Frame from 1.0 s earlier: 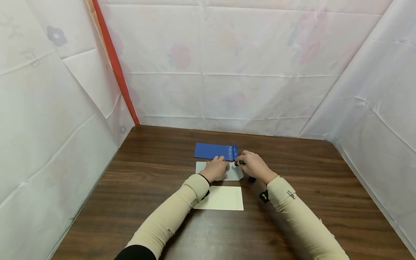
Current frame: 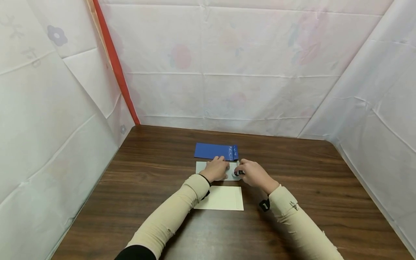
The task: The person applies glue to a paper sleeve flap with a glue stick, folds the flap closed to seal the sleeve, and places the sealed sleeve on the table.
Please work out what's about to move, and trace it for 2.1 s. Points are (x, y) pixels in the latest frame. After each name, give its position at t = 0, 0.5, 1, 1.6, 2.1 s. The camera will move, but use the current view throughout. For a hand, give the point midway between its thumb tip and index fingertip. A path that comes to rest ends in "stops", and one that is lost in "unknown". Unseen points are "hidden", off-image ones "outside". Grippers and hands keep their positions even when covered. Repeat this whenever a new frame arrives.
black glue stick: (239, 173) (243, 175) (245, 174) (246, 171) (248, 169)

